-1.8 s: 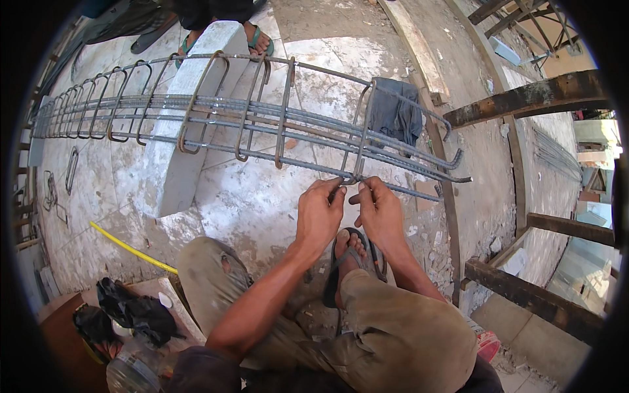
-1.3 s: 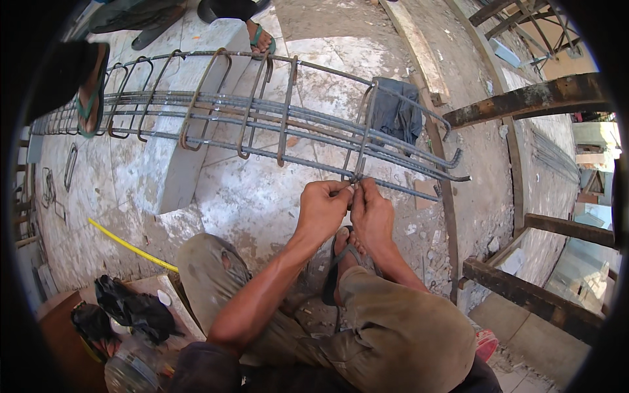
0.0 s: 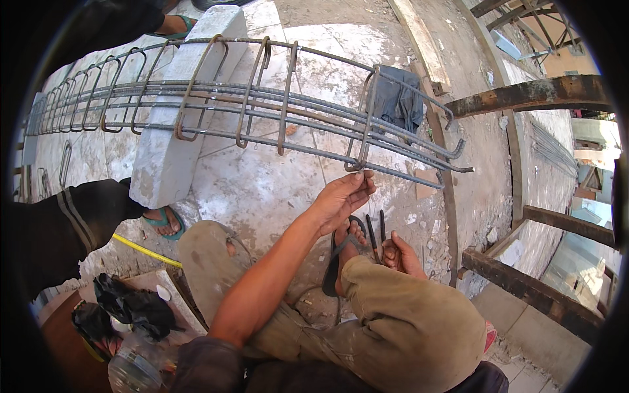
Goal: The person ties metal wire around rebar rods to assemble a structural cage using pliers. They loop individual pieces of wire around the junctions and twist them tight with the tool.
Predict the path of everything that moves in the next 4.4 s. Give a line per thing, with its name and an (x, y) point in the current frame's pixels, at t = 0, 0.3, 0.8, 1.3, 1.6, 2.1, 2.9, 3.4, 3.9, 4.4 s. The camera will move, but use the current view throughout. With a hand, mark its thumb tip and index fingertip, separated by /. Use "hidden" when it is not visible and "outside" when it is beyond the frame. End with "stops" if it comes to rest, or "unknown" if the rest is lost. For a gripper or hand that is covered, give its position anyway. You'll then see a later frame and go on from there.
pliers with black and orange handles: (377, 238) (380, 241) (396, 228) (404, 242) (375, 254) (349, 251) (337, 266) (358, 249) (348, 262) (381, 216)
small bundle of tie wire: (362, 241) (334, 238) (291, 232) (292, 227) (294, 229) (295, 233) (309, 240) hidden hidden hidden
left hand: (358, 173)/(370, 176) (366, 178)/(365, 184) (368, 177)/(363, 179) (373, 181)/(365, 177) (371, 184)/(364, 182) (363, 188)/(360, 186) (369, 187)/(365, 186) (394, 162)/(399, 181) (404, 167)/(398, 192) (349, 169)/(341, 165)
right hand: (395, 234)/(380, 241) (370, 253)/(389, 242) (396, 236)/(415, 224) (405, 236)/(402, 235) (419, 257)/(394, 248) (396, 236)/(397, 210) (402, 230)/(399, 199) (397, 245)/(416, 212) (397, 244)/(403, 231) (404, 224)/(416, 211)

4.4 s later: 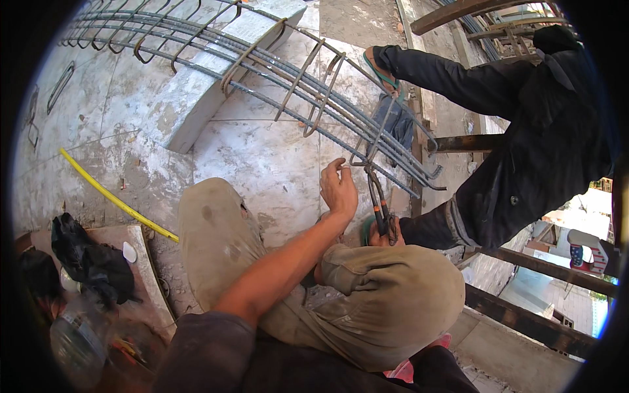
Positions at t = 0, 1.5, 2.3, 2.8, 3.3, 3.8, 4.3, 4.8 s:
pliers with black and orange handles: (379, 201) (376, 203) (387, 190) (390, 200) (382, 193) (396, 194) (388, 208) (364, 214)
small bundle of tie wire: hidden hidden hidden hidden hidden hidden (346, 199) (313, 184)
left hand: (349, 166)/(340, 162) (383, 188)/(388, 198) (399, 185)/(398, 195) (394, 176)/(402, 191) (399, 182)/(394, 200) (411, 194)/(406, 204) (374, 191)/(369, 195) (352, 137)/(360, 170)
right hand: (377, 228)/(388, 218) (365, 232)/(371, 232) (390, 227)/(394, 224) (392, 227)/(391, 227) (375, 227)/(375, 223) (377, 206)/(380, 199) (364, 133)/(377, 122) (358, 151)/(371, 140)

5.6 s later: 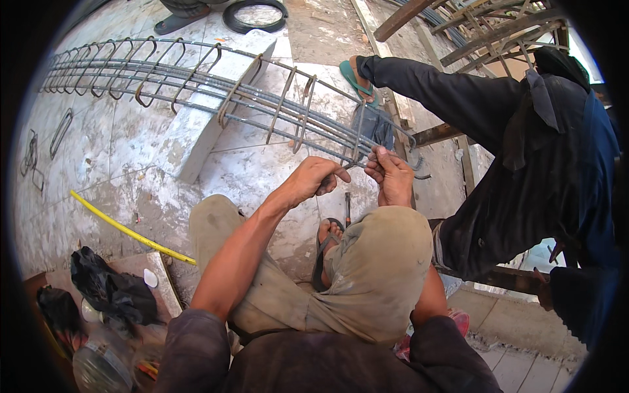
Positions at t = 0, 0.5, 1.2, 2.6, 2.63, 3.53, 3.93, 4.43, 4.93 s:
small bundle of tie wire: (323, 184) hidden hidden (304, 236) (304, 236) (323, 223) (330, 188) (325, 174) (338, 204)
short piece of tie wire: hidden hidden hidden hidden hidden hidden (397, 144) (401, 139) (381, 121)
left hand: (339, 167)/(349, 177) (348, 190)/(341, 202) (363, 179)/(364, 180) (345, 172)/(352, 183) (345, 172)/(352, 183) (343, 169)/(343, 181) (341, 178)/(345, 172) (321, 154)/(327, 158) (348, 220)/(355, 191)
right hand: (382, 148)/(374, 151) (395, 152)/(389, 155) (380, 153)/(373, 152) (369, 153)/(369, 149) (369, 153)/(370, 149) (368, 154)/(360, 146) (409, 149)/(404, 147) (409, 146)/(404, 144) (384, 121)/(380, 122)

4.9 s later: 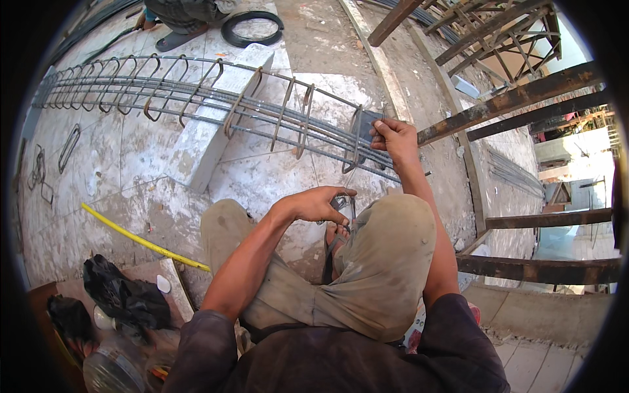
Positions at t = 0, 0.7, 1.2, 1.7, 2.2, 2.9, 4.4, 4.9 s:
small bundle of tie wire: (339, 203) (329, 157) (323, 167) (342, 197) stops
short piece of tie wire: (375, 123) (401, 135) (409, 133) (411, 106) (378, 130) (303, 115) (363, 81) (337, 144)
long rebar cage: (269, 114) (269, 114) (269, 114) (269, 114) (269, 114) (269, 114) (269, 114) (299, 123)
left hand: (350, 218)/(356, 191) (333, 159)/(339, 155) (338, 172)/(336, 157) (326, 176)/(319, 146) (364, 152)/(367, 145) (304, 116)/(303, 116) (367, 101)/(354, 103) (344, 157)/(330, 161)
right hand: (379, 122)/(375, 123) (406, 133)/(401, 133) (415, 130)/(410, 131) (415, 110)/(408, 107) (394, 116)/(386, 114) (372, 108)/(367, 99) (450, 142)/(453, 141) (406, 187)/(397, 186)

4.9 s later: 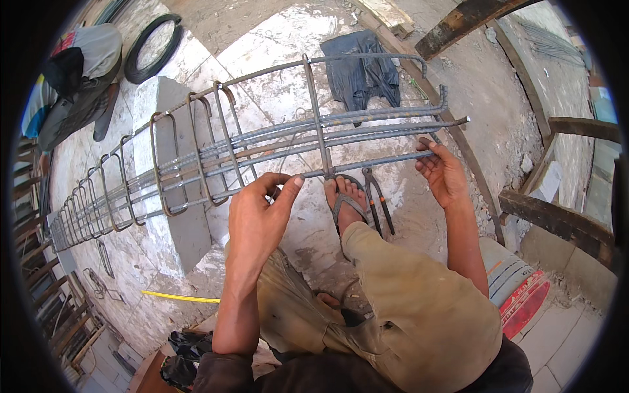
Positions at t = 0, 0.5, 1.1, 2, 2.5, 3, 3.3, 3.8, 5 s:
pliers with black and orange handles: (377, 200) (377, 200) (377, 200) (377, 200) (377, 200) (377, 200) (377, 200) (387, 201) (364, 224)
short piece of tie wire: (286, 160) hidden hidden hidden hidden (339, 168) hidden hidden (297, 160)
left hand: (302, 182)/(292, 187) (330, 171)/(308, 166) (332, 189)/(314, 178) (345, 171)/(314, 179) (334, 142)/(323, 175) (322, 177)/(302, 176) (285, 216)/(280, 211) (318, 214)/(319, 215) (316, 168)/(338, 177)
right hand: (435, 144)/(423, 142) (433, 142)/(421, 142) (426, 138)/(423, 147) (426, 134)/(423, 140) (427, 128)/(424, 140) (438, 143)/(422, 146) (383, 227)/(399, 207) (386, 226)/(395, 217) (389, 235)/(385, 226)

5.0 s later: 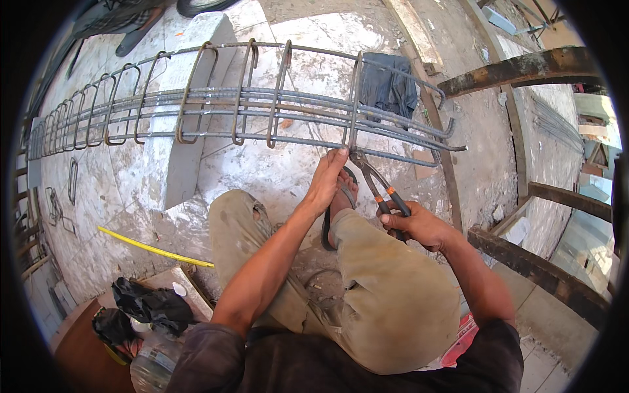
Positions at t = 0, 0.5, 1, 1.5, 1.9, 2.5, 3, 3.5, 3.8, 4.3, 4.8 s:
pliers with black and orange handles: (380, 189) (359, 190) (379, 197) (380, 189) (378, 190) (387, 212) (380, 214) (380, 214) (380, 214) (380, 214) hidden
long rebar cage: (236, 102) (232, 102) (232, 103) (234, 103) (235, 103) (241, 102) (245, 100) (245, 100) (243, 99) (189, 98) (170, 106)
left hand: (336, 144)/(347, 161) (338, 127)/(338, 165) (344, 141)/(345, 167) (346, 146)/(343, 164) (346, 145)/(342, 168) (348, 159)/(345, 160) (337, 144)/(334, 160) (354, 163)/(335, 146) (354, 145)/(346, 150) (358, 152)/(347, 152) (363, 149)/(360, 158)
right hand: (382, 219)/(377, 214) (359, 215)/(365, 211) (385, 224)/(380, 214) (394, 199)/(383, 196) (377, 215)/(378, 217) (383, 227)/(393, 216) (442, 150)/(429, 152) (433, 153)/(428, 157) (433, 151)/(428, 153) (428, 152)/(424, 151) (437, 152)/(433, 150)

